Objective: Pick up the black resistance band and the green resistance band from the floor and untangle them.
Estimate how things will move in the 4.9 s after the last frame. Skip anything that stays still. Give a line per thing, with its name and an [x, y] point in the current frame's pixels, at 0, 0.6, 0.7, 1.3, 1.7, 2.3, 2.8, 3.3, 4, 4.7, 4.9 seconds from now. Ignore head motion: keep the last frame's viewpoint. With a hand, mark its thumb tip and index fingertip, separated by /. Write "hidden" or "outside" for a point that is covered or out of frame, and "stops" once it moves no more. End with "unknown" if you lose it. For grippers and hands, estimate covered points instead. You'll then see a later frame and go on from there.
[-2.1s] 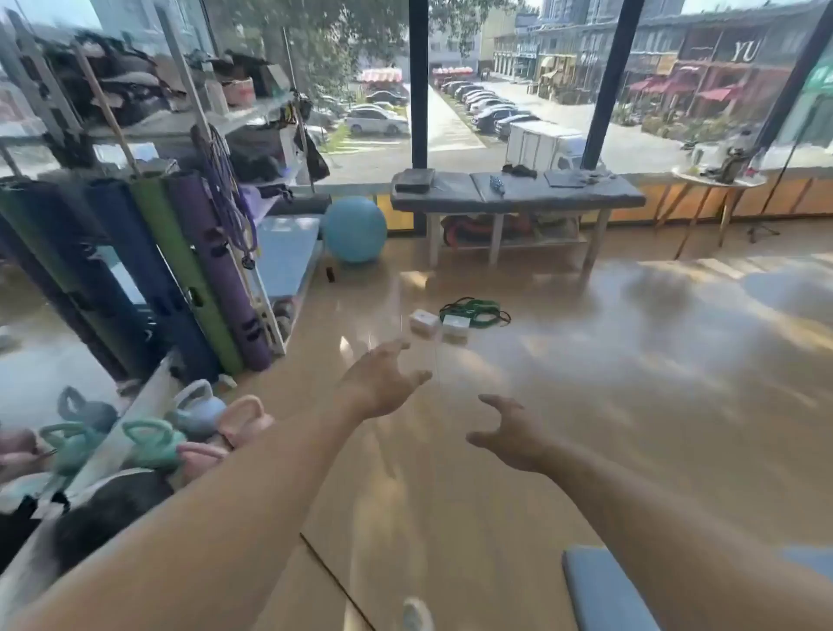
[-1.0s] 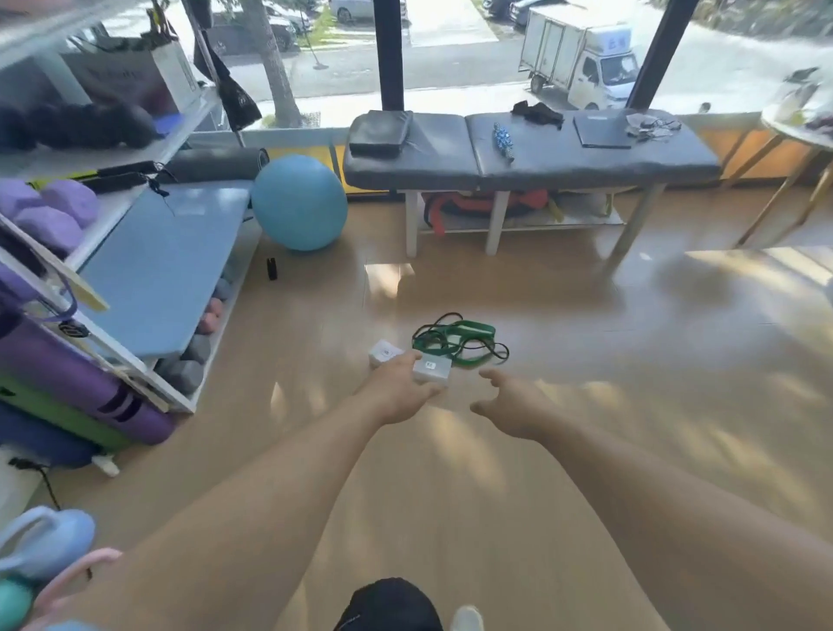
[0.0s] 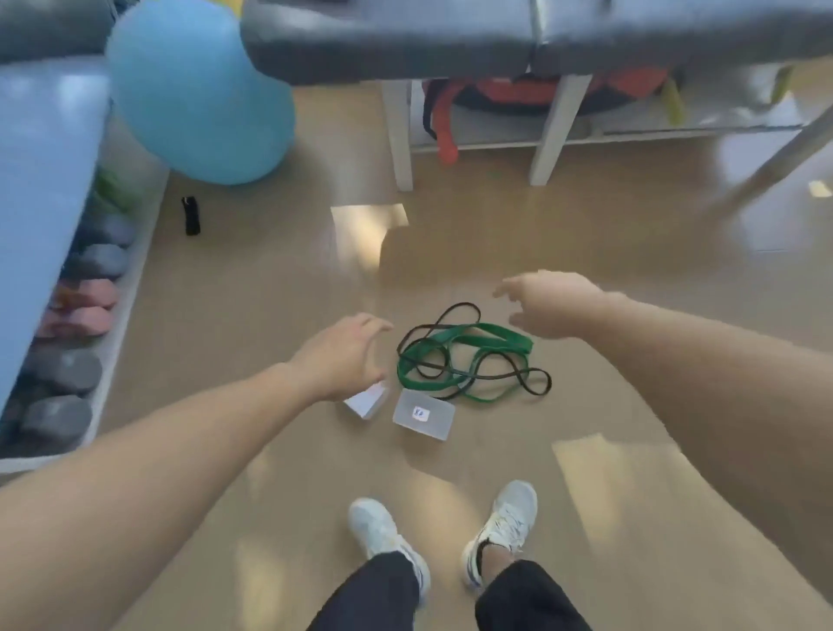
black resistance band: [462, 356] [462, 356] [443, 345] [480, 308] [484, 298] [476, 316] [465, 303] [458, 330] [435, 352] [456, 366] [458, 363]
green resistance band: [465, 355] [465, 355] [464, 350] [482, 315] [489, 303] [491, 307] [491, 307] [479, 326] [470, 348] [510, 325] [513, 326]
translucent plastic box with a label: [424, 415] [429, 413] [434, 403] [460, 387] [444, 376] [429, 376] [414, 348] [421, 363] stops
left hand: [385, 368]/[389, 322] [420, 429]/[436, 387] [429, 416]/[439, 377] [455, 400]/[473, 365] [449, 388]/[456, 351] [425, 387]/[434, 349] [399, 354]/[406, 319] [463, 346]/[436, 303] [437, 333]/[436, 346] [453, 360]/[435, 391] [457, 379]/[442, 376]
right hand: [507, 302]/[494, 281] [465, 386]/[446, 360] [467, 377]/[448, 353] [509, 279]/[500, 265] [506, 302]/[509, 289] [442, 391]/[444, 368] [473, 318]/[491, 296] [449, 326]/[452, 323] [465, 340]/[466, 340] [526, 300]/[549, 285] [484, 360]/[469, 330]

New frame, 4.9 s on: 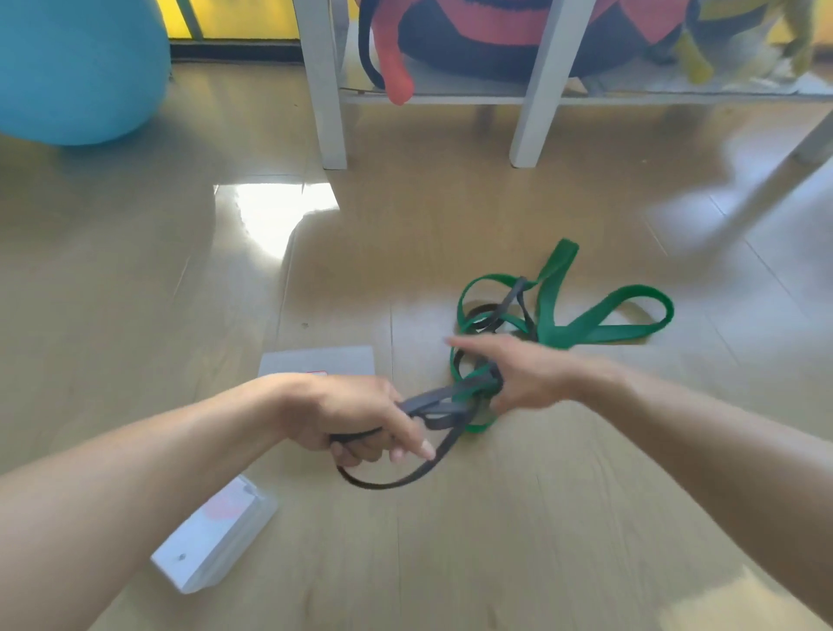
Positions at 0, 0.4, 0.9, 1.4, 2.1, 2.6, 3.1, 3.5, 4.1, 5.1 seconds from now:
black resistance band: [436, 410] [409, 295] [356, 280] [354, 256] [347, 290] [311, 259] [339, 277] [306, 295] [281, 312] [353, 305]
green resistance band: [549, 325] [549, 325] [549, 325] [549, 325] [549, 325] [549, 325] [460, 388] [454, 396] [530, 358] [464, 424]
left hand: [437, 454]/[393, 447] [403, 279]/[375, 307] [367, 226]/[370, 233] [393, 262]/[408, 297] [374, 289]/[339, 346] [366, 274]/[346, 286] [389, 291]/[391, 278] [347, 318]/[354, 301] [288, 335]/[290, 326] [388, 315]/[372, 313]
right hand: [490, 410]/[450, 347] [489, 347]/[484, 319] [478, 313]/[472, 337] [347, 265]/[299, 142] [363, 355]/[426, 258] [412, 292]/[412, 308] [457, 271]/[427, 198] [425, 394]/[425, 391] [602, 269]/[588, 256] [426, 426]/[433, 353]

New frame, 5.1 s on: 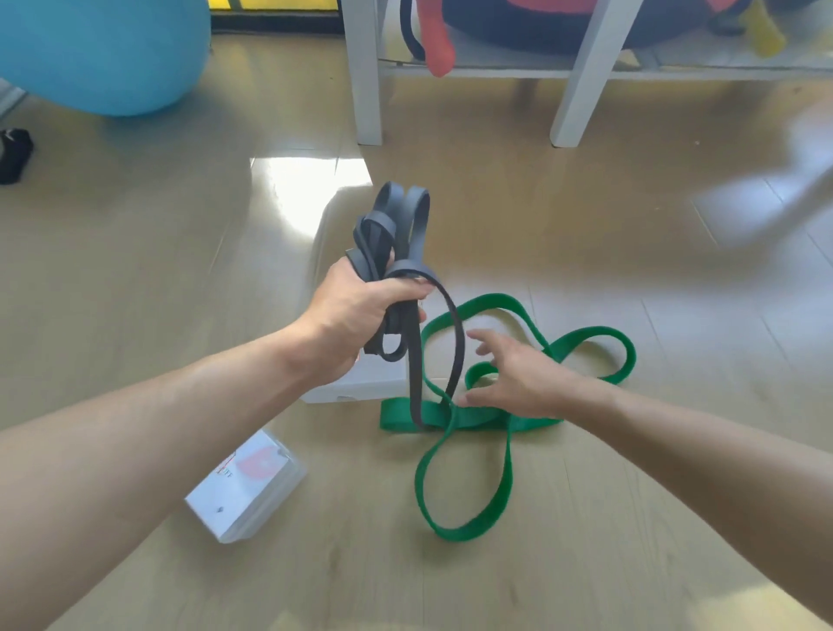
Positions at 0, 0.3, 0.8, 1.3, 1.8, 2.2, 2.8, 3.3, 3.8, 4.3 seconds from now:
black resistance band: [397, 273] [397, 291] [363, 330] [371, 330] [353, 334] [337, 310] [374, 334] [376, 340] [368, 329] [387, 330]
green resistance band: [495, 403] [504, 398] [496, 404] [512, 405] [539, 382] [582, 331] [531, 381] [535, 374] [534, 354] [576, 368]
left hand: [428, 287]/[413, 284] [414, 305]/[403, 302] [358, 362]/[350, 352] [374, 358]/[370, 353] [350, 359]/[344, 349] [313, 335]/[305, 316] [391, 375]/[379, 362] [384, 371]/[380, 354] [349, 359]/[353, 340] [387, 368]/[382, 357]
right hand: [457, 403]/[466, 332] [426, 431]/[458, 393] [502, 385]/[492, 369] [510, 372]/[489, 331] [527, 290]/[538, 298] [755, 188]/[754, 223] [461, 371]/[431, 314] [491, 245]/[495, 276] [699, 222]/[681, 207] [471, 406]/[507, 370]

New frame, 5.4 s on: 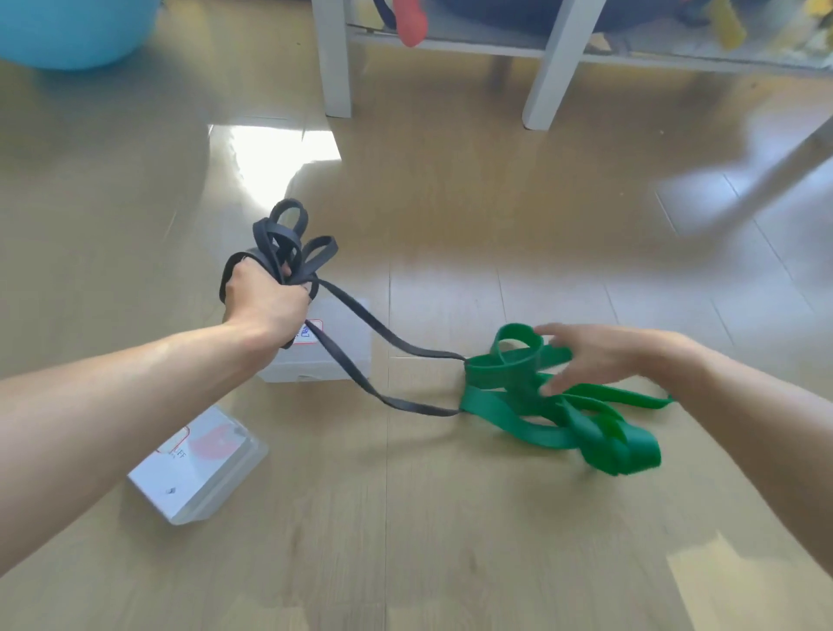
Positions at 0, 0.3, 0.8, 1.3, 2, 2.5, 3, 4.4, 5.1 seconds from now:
black resistance band: [293, 271] [284, 272] [345, 293] [348, 303] [344, 300] [342, 308] [345, 314] [352, 302] [358, 333]
green resistance band: [553, 401] [559, 407] [537, 430] [513, 457] [503, 445] [521, 425] [524, 414] [600, 339] [548, 357]
left hand: [302, 291]/[295, 279] [300, 294]/[297, 286] [366, 322]/[364, 309] [367, 337]/[368, 323] [365, 328]/[363, 325] [358, 337]/[353, 336] [365, 347]/[353, 339] [334, 322]/[334, 314] [337, 368]/[336, 352]
right hand: [557, 395]/[539, 331] [544, 410]/[533, 344] [437, 491]/[448, 462] [504, 405]/[501, 375] [410, 434]/[458, 420] [472, 397]/[458, 352] [446, 394]/[467, 359] [718, 303]/[693, 276] [493, 327]/[463, 319]

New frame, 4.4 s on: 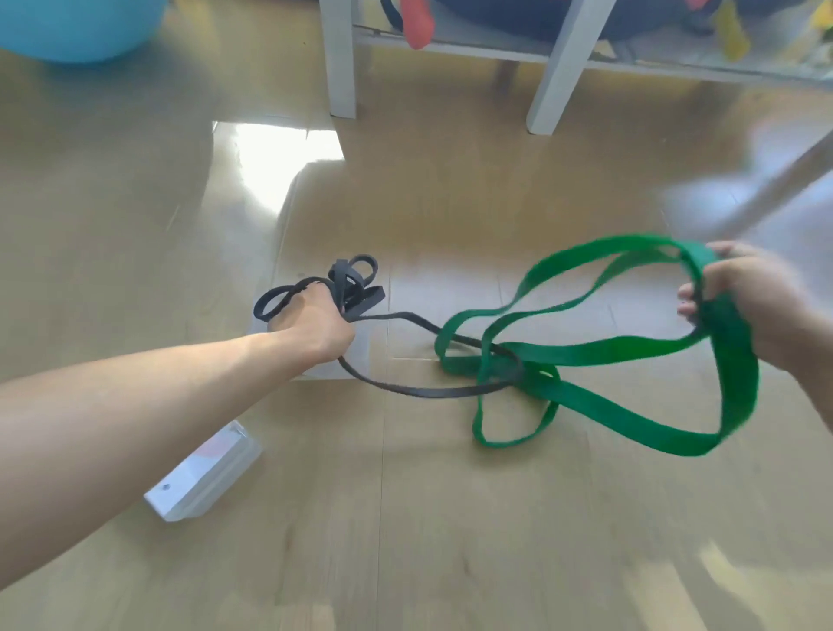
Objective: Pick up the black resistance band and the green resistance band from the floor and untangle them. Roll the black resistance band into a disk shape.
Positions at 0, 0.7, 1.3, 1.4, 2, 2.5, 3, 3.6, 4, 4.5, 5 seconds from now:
black resistance band: [351, 302] [357, 333] [377, 305] [372, 308] [373, 324] [372, 324] [483, 317] [390, 384] [473, 391] [453, 414] [443, 405]
green resistance band: [599, 345] [548, 364] [571, 361] [566, 366] [603, 347] [600, 340] stops
left hand: [333, 321]/[334, 313] [335, 367]/[335, 351] [372, 333]/[372, 324] [357, 334]/[359, 322] [378, 357]/[366, 344] [350, 262]/[365, 304] [273, 281]/[283, 273] [353, 245]/[304, 272] [322, 273]/[309, 306] [386, 316]/[388, 288] [393, 311]/[382, 283]
right hand: [717, 312]/[693, 284] [492, 330]/[462, 322] [522, 324]/[515, 287] [531, 322]/[518, 291] [627, 278]/[670, 244] [465, 355]/[458, 360] outside/[793, 312] [322, 357]/[328, 342] [398, 345]/[411, 354] [371, 379]/[399, 307] [375, 346]/[405, 331]

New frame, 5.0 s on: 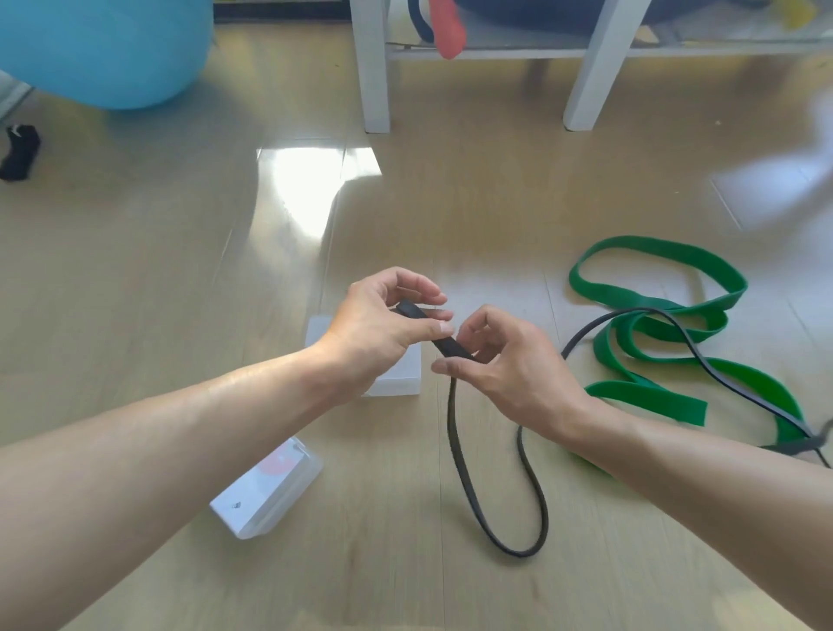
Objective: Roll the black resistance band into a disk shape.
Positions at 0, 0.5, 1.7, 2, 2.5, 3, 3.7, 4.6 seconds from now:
black resistance band: [508, 423] [514, 420] [507, 410] [506, 405] [511, 421] [510, 420] [507, 401] [492, 414]
left hand: [450, 328]/[437, 300] [446, 309]/[429, 309] [451, 296]/[457, 320] [458, 297]/[470, 310] [468, 327]/[471, 357] [455, 344]/[435, 351] [462, 335]/[461, 333] [439, 349]/[458, 373]
right hand: [434, 364]/[462, 348] [452, 345]/[454, 313] [464, 319]/[458, 298] [461, 312]/[455, 288] [452, 334]/[445, 316] [441, 335]/[434, 324] [447, 333]/[437, 326] [446, 359]/[440, 332]

